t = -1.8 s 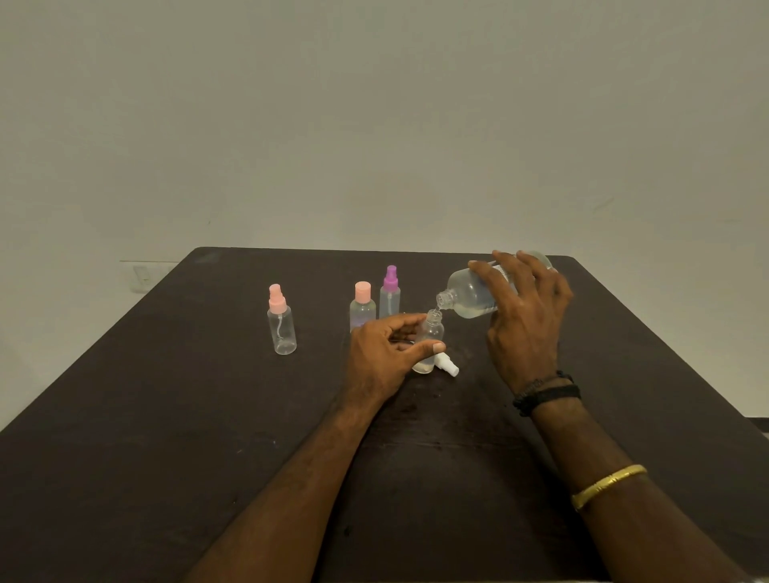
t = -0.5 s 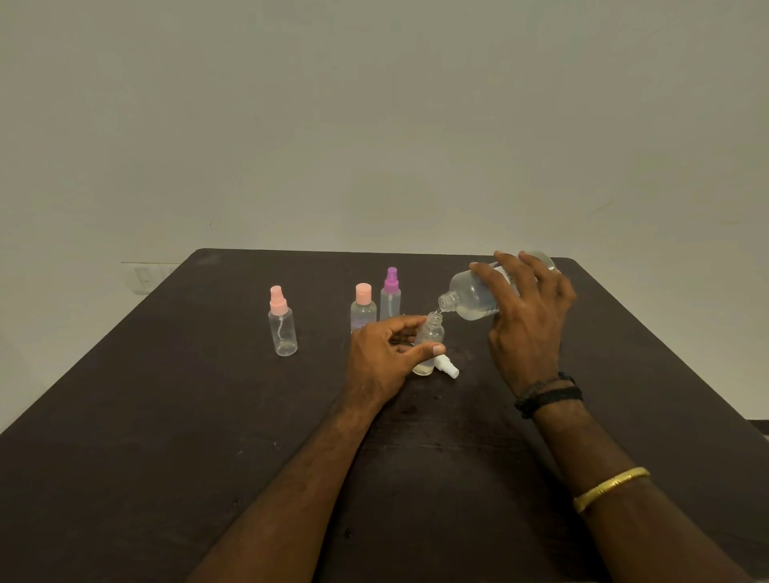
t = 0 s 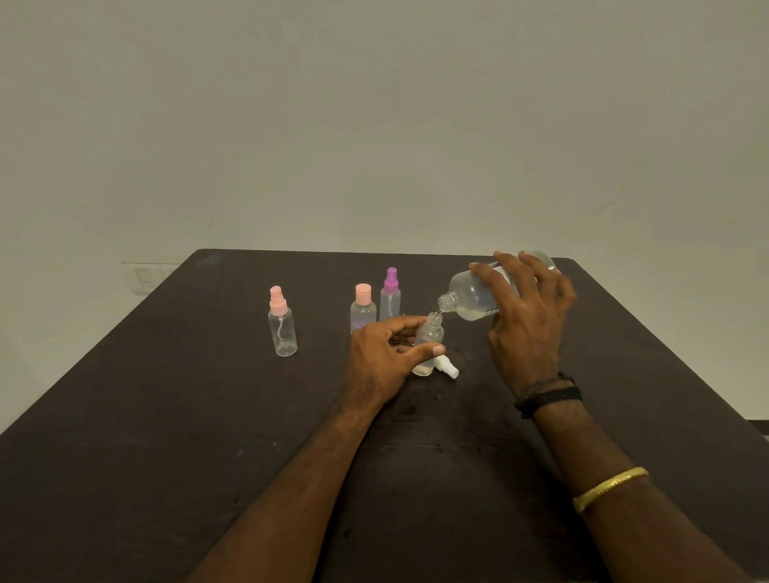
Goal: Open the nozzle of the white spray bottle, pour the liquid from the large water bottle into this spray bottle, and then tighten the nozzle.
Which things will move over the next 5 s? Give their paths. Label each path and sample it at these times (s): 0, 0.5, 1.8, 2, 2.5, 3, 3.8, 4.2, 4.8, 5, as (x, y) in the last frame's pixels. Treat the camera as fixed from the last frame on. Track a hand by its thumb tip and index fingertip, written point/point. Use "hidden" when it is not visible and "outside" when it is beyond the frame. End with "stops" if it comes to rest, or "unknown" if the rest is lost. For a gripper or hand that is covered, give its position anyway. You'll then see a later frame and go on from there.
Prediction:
large clear water bottle: (494, 286) (494, 285) (474, 303) (473, 305) (467, 303) stops
clear body of white spray bottle: (428, 344) (428, 345) (417, 335) (417, 335) (416, 336) (413, 337) (410, 336) (409, 337) (418, 340) (418, 340)
white spray nozzle: (446, 367) (446, 367) (446, 367) (446, 367) (446, 367) (441, 363) (479, 295) (483, 299) (431, 296) (426, 301)
left hand: (440, 345)/(422, 315) (440, 345)/(421, 317) (430, 333)/(408, 307) (428, 333)/(408, 307) (430, 334)/(410, 309) (425, 337)/(405, 311) (424, 335)/(403, 312) (423, 334)/(400, 311) (430, 340)/(410, 313) (430, 338)/(411, 313)
right hand: (511, 309)/(486, 264) (512, 311)/(486, 264) (452, 322)/(489, 272) (450, 324)/(487, 276) (459, 304)/(502, 275) (425, 368)/(438, 351) (480, 291)/(474, 284) (487, 293)/(478, 287) (435, 299)/(438, 278) (431, 304)/(431, 285)

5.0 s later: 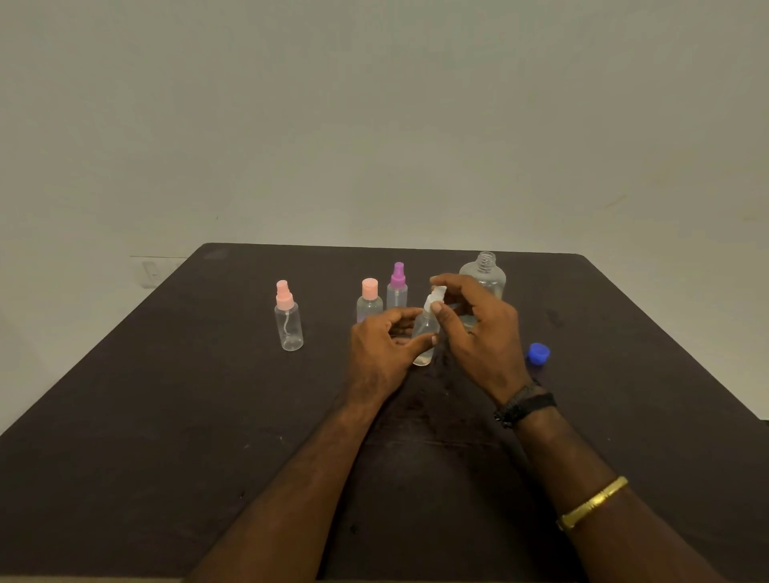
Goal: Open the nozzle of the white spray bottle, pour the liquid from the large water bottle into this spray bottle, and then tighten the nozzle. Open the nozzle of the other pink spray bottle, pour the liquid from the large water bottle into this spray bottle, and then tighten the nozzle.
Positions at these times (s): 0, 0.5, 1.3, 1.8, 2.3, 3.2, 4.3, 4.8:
clear body of white spray bottle: (424, 337) (426, 342) (425, 340) (424, 340) (424, 340) (424, 339) (410, 330) (358, 313)
white spray nozzle: (435, 297) (438, 304) (432, 303) (435, 304) (433, 304) (433, 304) (417, 291) (361, 273)
left hand: (437, 335)/(418, 309) (439, 336)/(423, 311) (436, 333)/(420, 308) (437, 331)/(420, 308) (436, 331)/(421, 307) (436, 330)/(421, 308) (420, 317)/(404, 295) (324, 282)/(317, 266)
right hand: (438, 301)/(438, 281) (426, 309)/(438, 293) (435, 313)/(432, 281) (434, 311)/(436, 280) (429, 313)/(436, 278) (424, 311)/(434, 279) (413, 304)/(423, 292) (359, 283)/(366, 272)

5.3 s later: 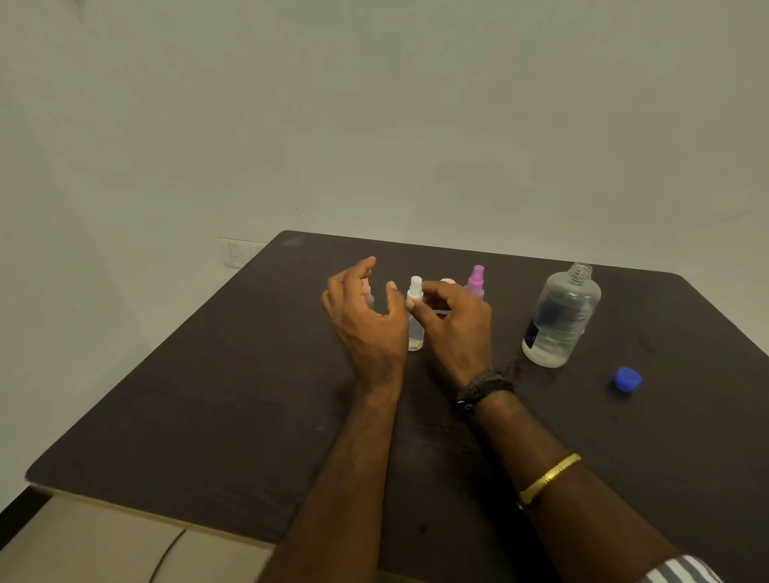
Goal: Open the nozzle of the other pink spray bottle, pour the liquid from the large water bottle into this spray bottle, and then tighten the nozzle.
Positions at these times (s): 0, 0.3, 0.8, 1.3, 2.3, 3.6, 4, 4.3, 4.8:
clear body of pink spray bottle: (370, 319) (370, 319) (370, 307) (432, 291) (510, 349) (510, 345) (508, 346) (502, 342) (492, 336)
pink spray nozzle: (365, 288) (365, 288) (367, 279) (428, 246) (513, 310) (516, 305) (525, 305) (575, 291) (551, 331)
left hand: (390, 285)/(370, 261) (393, 300)/(349, 268) (386, 305)/(363, 285) (445, 279)/(418, 257) (515, 351)/(500, 312) (512, 350)/(498, 314) (513, 353)/(499, 316) (508, 348)/(494, 308) (497, 343)/(478, 309)
right hand: (410, 297)/(416, 289) (410, 301)/(418, 289) (410, 304)/(423, 288) (463, 289)/(475, 281) (496, 317)/(512, 304) (505, 314)/(518, 283) (510, 314)/(525, 284) (570, 290)/(581, 267) (537, 324)/(542, 318)

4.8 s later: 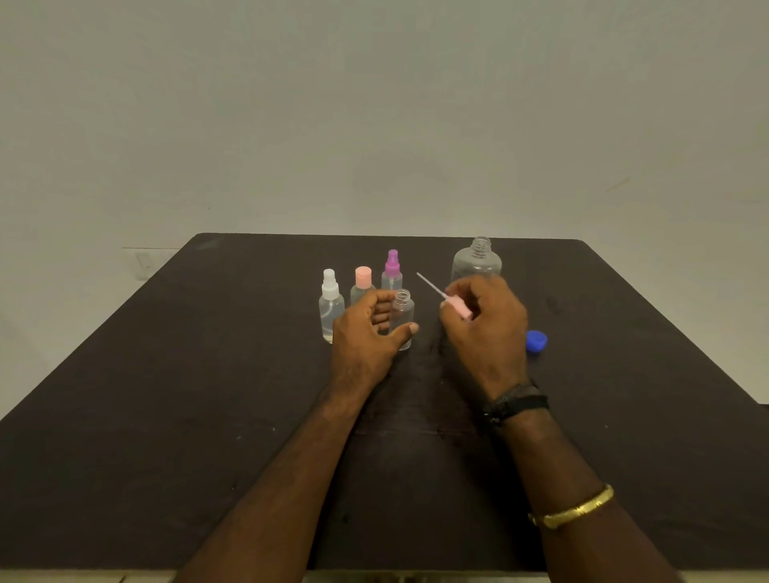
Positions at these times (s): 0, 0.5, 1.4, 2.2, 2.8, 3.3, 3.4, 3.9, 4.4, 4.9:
large clear water bottle: (476, 270) (476, 270) (472, 292) (472, 282) (483, 276) (484, 273) (483, 274) (483, 271) (484, 268) (486, 266)
clear body of pink spray bottle: (402, 320) (413, 327) (417, 328) (422, 325) stops
pink spray nozzle: (458, 308) (440, 347) (439, 359) stops
left hand: (416, 325)/(396, 294) (425, 334)/(408, 301) (429, 335)/(408, 303) (431, 332)/(414, 294) stops
right hand: (450, 302)/(453, 296) (431, 346)/(437, 342) (448, 298)/(492, 262) (479, 301)/(473, 256) (489, 293)/(476, 252) (497, 292)/(474, 251) (498, 292)/(474, 250) (499, 292)/(471, 249) stops

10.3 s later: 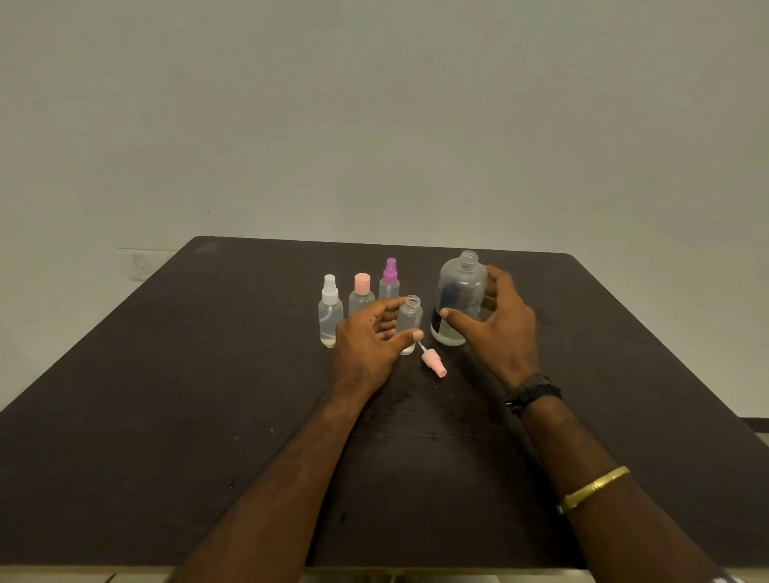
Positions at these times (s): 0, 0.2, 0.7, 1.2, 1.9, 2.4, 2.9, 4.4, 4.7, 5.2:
pink spray nozzle: (434, 363) (434, 363) (434, 363) (430, 357) (466, 298) (450, 295) (422, 297) stops
right hand: (444, 311)/(477, 270) (445, 309)/(483, 273) (440, 314)/(484, 272) (419, 351)/(436, 340) (457, 301)/(466, 291) (445, 297)/(450, 280) (422, 304)/(422, 277) (416, 308)/(426, 276) (422, 309)/(426, 268) (420, 305)/(429, 265)

